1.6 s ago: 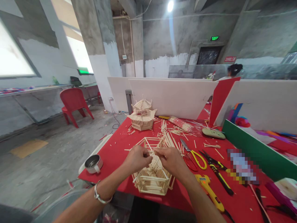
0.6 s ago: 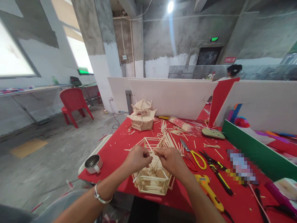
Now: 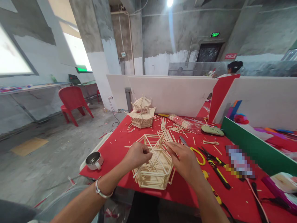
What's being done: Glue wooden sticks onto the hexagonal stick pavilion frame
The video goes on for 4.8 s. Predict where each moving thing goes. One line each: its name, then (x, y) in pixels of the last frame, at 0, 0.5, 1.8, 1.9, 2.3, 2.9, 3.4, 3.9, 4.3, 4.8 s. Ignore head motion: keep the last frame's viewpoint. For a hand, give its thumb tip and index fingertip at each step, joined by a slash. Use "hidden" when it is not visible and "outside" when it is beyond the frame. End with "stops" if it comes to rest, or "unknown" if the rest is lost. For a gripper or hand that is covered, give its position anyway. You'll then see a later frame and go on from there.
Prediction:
yellow hot glue gun: (207, 180) (198, 176) (190, 179) (177, 179) (166, 177) stops
left hand: (150, 154)/(148, 160) (151, 154)/(146, 160) (151, 155)/(149, 160) (151, 155)/(149, 160) (150, 155)/(149, 160) (151, 155)/(148, 160) (151, 155)/(148, 160) (151, 155)/(148, 161) (143, 152)/(139, 160) (138, 175)/(132, 189)
right hand: (169, 149)/(163, 143) (202, 174)/(202, 171) (188, 192)/(189, 196) (176, 193)/(178, 198) (170, 188)/(169, 186) (171, 186)/(169, 184) (171, 187)/(170, 184) (171, 186)/(170, 184) (171, 187)/(169, 184) (170, 188)/(169, 186)

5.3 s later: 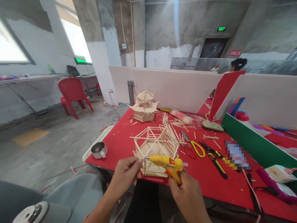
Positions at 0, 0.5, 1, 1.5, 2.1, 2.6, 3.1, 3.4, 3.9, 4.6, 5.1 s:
yellow hot glue gun: (170, 164) (168, 166) (164, 171) (162, 173) (159, 178) (158, 178) (158, 178) (156, 180) (154, 180) (151, 181) (151, 181)
left hand: (144, 158)/(139, 173) (141, 156)/(141, 167) (141, 154)/(140, 167) (140, 154)/(139, 167) (140, 155)/(137, 167) (138, 155)/(135, 167) (138, 156)/(134, 168) (137, 156)/(135, 167) (137, 157)/(133, 169) stops
right hand: (173, 174)/(172, 174) (167, 175)/(169, 178) (162, 182)/(162, 173) (161, 183)/(162, 173) (158, 186)/(159, 173) (157, 186)/(158, 174) (157, 185)/(157, 174) (159, 186)/(157, 173) (158, 185)/(156, 171) (160, 182)/(155, 171) (161, 178)/(155, 169)

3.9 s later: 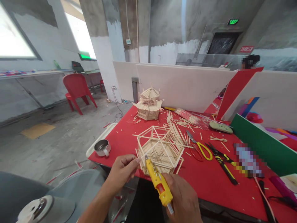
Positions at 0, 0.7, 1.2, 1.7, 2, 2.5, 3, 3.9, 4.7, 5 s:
right hand: (164, 190)/(162, 175) (167, 187)/(161, 174) (168, 183)/(161, 172) (167, 183)/(160, 173) (174, 184)/(168, 172) (168, 184)/(163, 172) (165, 188)/(162, 172) (164, 192)/(161, 174) stops

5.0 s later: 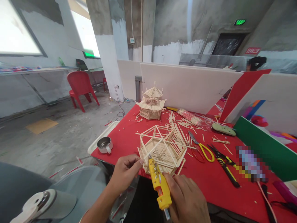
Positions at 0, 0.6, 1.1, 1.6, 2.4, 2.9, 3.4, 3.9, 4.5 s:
yellow hot glue gun: (160, 184) (183, 147) (184, 146) (183, 145) (184, 144) (184, 144) (184, 144) (185, 144) (203, 153)
right hand: (167, 191)/(164, 174) (182, 153)/(185, 151) (182, 153)/(185, 152) (182, 152)/(187, 150) (186, 151)/(189, 148) (186, 152)/(188, 148) (186, 152)/(188, 148) (186, 152)/(188, 148) (199, 159)/(199, 162)

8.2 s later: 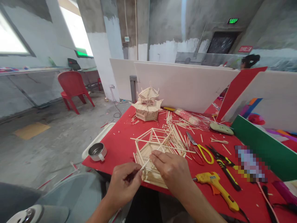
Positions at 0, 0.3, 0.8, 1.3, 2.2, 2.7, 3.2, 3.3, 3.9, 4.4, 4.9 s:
left hand: (141, 170)/(142, 176) (141, 170)/(143, 172) (141, 169)/(144, 171) (142, 169)/(146, 171) (141, 170)/(144, 174) (141, 170)/(146, 172) (142, 170)/(145, 171) (142, 170)/(145, 173) (142, 169)/(145, 173) (142, 170)/(145, 175) (142, 171)/(144, 176)

